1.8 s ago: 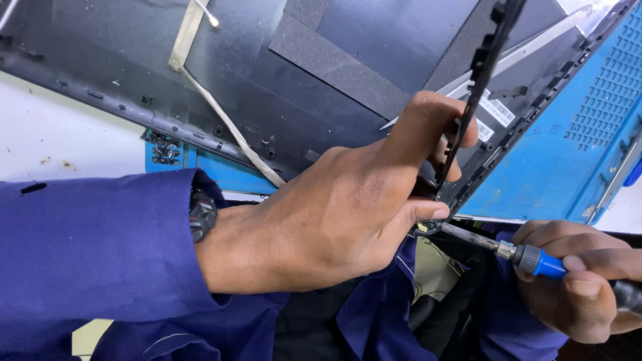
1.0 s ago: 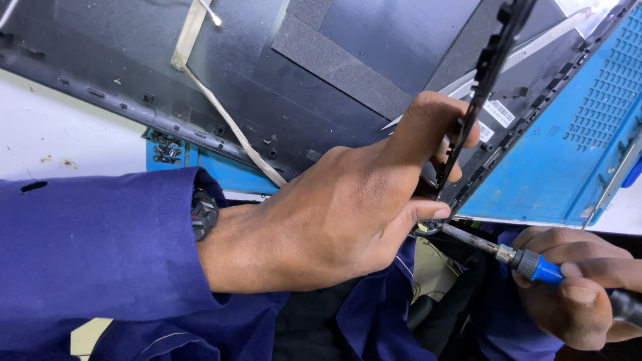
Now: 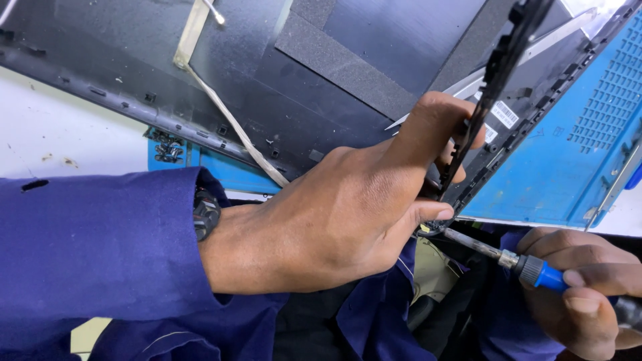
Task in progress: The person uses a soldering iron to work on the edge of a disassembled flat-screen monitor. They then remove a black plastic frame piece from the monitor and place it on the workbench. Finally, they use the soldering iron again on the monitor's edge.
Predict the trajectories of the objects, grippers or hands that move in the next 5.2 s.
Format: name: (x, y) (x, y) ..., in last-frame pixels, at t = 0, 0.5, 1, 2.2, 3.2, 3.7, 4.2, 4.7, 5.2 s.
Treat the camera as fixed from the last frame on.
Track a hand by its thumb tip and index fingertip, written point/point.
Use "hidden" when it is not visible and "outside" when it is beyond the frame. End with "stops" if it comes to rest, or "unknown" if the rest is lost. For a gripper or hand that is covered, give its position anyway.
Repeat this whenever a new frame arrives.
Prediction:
blue and black soldering iron: (554, 280) (553, 277) (556, 276) (539, 308) (537, 311) (530, 310) (535, 312) (529, 310) (534, 307)
right hand: (566, 282)/(562, 291) (573, 288)/(569, 287) (573, 282)/(551, 292) (564, 313)/(542, 306) (544, 316)/(544, 315) (536, 324)/(536, 312) (545, 321)/(546, 318) (534, 322)/(530, 314) (545, 316)/(550, 315)

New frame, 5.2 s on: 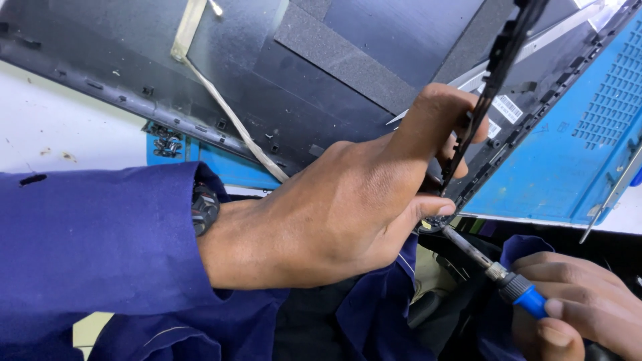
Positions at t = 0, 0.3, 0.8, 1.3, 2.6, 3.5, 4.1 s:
blue and black soldering iron: (536, 304) (605, 275) (617, 278) (587, 290) (590, 294) (599, 278) (608, 288)
long black plastic frame strip: (491, 86) (435, 67) (422, 48) (409, 44) (411, 47) (455, 58) (494, 26)
left hand: (448, 213)/(471, 136) (452, 211)/(492, 149) (464, 207)/(505, 150) (460, 204)/(496, 148) (451, 200)/(498, 150) (472, 207)/(473, 53) (489, 233)/(493, 157)
right hand: (547, 313)/(551, 311) (627, 287)/(603, 269) (610, 272)/(602, 265) (564, 280)/(562, 272) (554, 276)/(561, 267) (604, 274)/(601, 265) (573, 261)/(565, 267)

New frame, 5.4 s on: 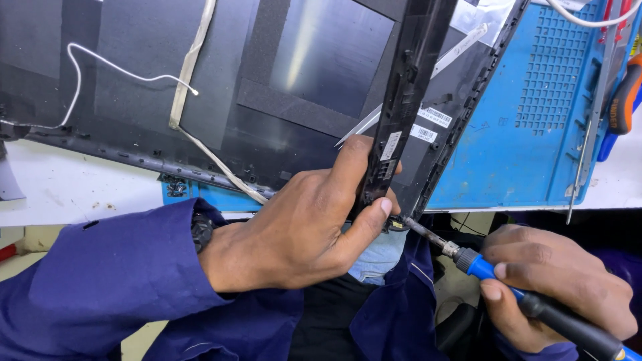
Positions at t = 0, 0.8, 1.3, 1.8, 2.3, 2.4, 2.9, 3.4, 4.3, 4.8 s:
blue and black soldering iron: (517, 294) (527, 291) (528, 284) (519, 282) (523, 281) (523, 280) (526, 277) (526, 276) (534, 272) (532, 273)
long black plastic frame strip: (409, 80) (444, 88) (435, 84) (437, 88) (437, 87) (438, 87) (436, 84) (436, 84) (377, 52) (415, 62)
left hand: (385, 207)/(390, 170) (386, 217)/(390, 190) (380, 210)/(389, 177) (382, 208)/(389, 178) (379, 207)/(387, 178) (379, 207)/(388, 179) (380, 207)/(387, 182) (380, 205)/(387, 179) (398, 208)/(396, 160) (406, 226)/(425, 132)
right hand: (484, 278)/(500, 269) (500, 273)/(511, 269) (500, 273)/(516, 261) (491, 271)/(503, 260) (487, 259)/(499, 276) (488, 259)/(498, 281) (489, 257)/(500, 275) (490, 256)/(500, 278) (496, 255)/(508, 250) (494, 258)/(506, 251)

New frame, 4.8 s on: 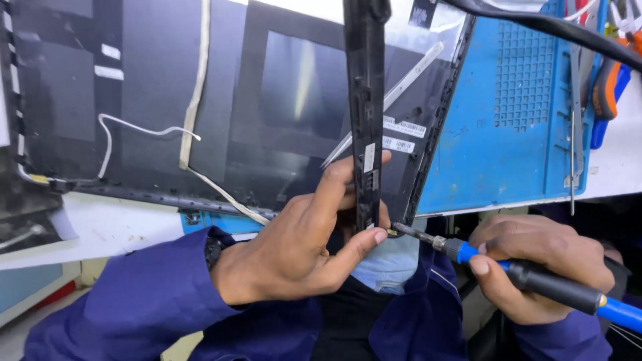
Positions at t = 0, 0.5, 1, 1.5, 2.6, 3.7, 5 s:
long black plastic frame strip: (366, 95) (274, 94) (276, 121) (232, 204) (246, 252) (254, 238) (273, 231)
left hand: (380, 234)/(384, 151) (372, 214)/(353, 170) (379, 223)/(369, 190) (375, 222)/(381, 195) (366, 227)/(372, 219) (355, 219)/(361, 220) (360, 228)/(367, 217)
right hand: (471, 258)/(482, 250) (472, 258)/(482, 252) (471, 257)/(479, 254) (471, 258)/(481, 251) (475, 249)/(491, 258) (467, 253)/(490, 273) (478, 241)/(484, 246)

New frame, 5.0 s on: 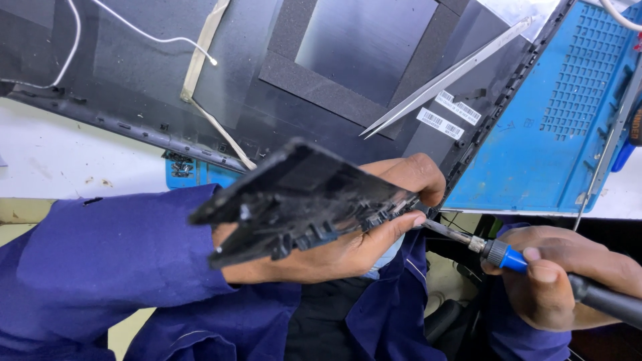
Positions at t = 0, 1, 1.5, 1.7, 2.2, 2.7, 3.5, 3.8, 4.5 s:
blue and black soldering iron: (558, 278) (554, 279) (553, 281) (555, 281) (566, 277) (568, 209) (562, 262) (562, 276) (558, 267)
long black plastic frame strip: (306, 204) (324, 206) (326, 200) (327, 202) (269, 132) (273, 102) (336, 95) (345, 96) (356, 92)
left hand: (419, 217)/(432, 207) (423, 214)/(427, 212) (420, 219)/(426, 215) (420, 221)/(421, 215) (416, 210)/(421, 210) (418, 203)/(423, 192) (405, 205)/(410, 195) (402, 205)/(406, 197) (400, 208)/(405, 196)
right hand: (528, 249)/(529, 255) (525, 255)/(520, 256) (516, 256)/(529, 255) (516, 253)/(514, 276) (543, 268)/(539, 256) (576, 217)/(545, 200) (528, 245)/(535, 240) (533, 260)/(539, 253) (528, 257)/(535, 247)

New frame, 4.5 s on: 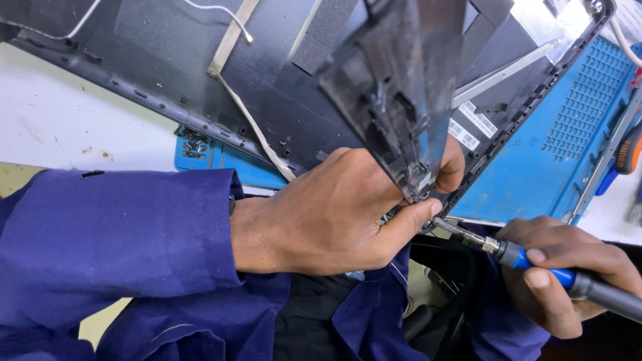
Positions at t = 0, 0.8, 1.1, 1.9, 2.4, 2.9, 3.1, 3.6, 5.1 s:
long black plastic frame strip: (401, 85) (415, 86) (418, 88) (427, 84) (428, 84) (432, 85) (435, 84) (436, 83) (429, 85)
right hand: (532, 266)/(540, 257) (525, 267)/(534, 256) (520, 262)/(527, 255) (534, 268)/(539, 259) (530, 267)/(537, 257) (525, 269)/(534, 257) (523, 267)/(532, 258) (520, 264)/(530, 255) (526, 271)/(532, 262)

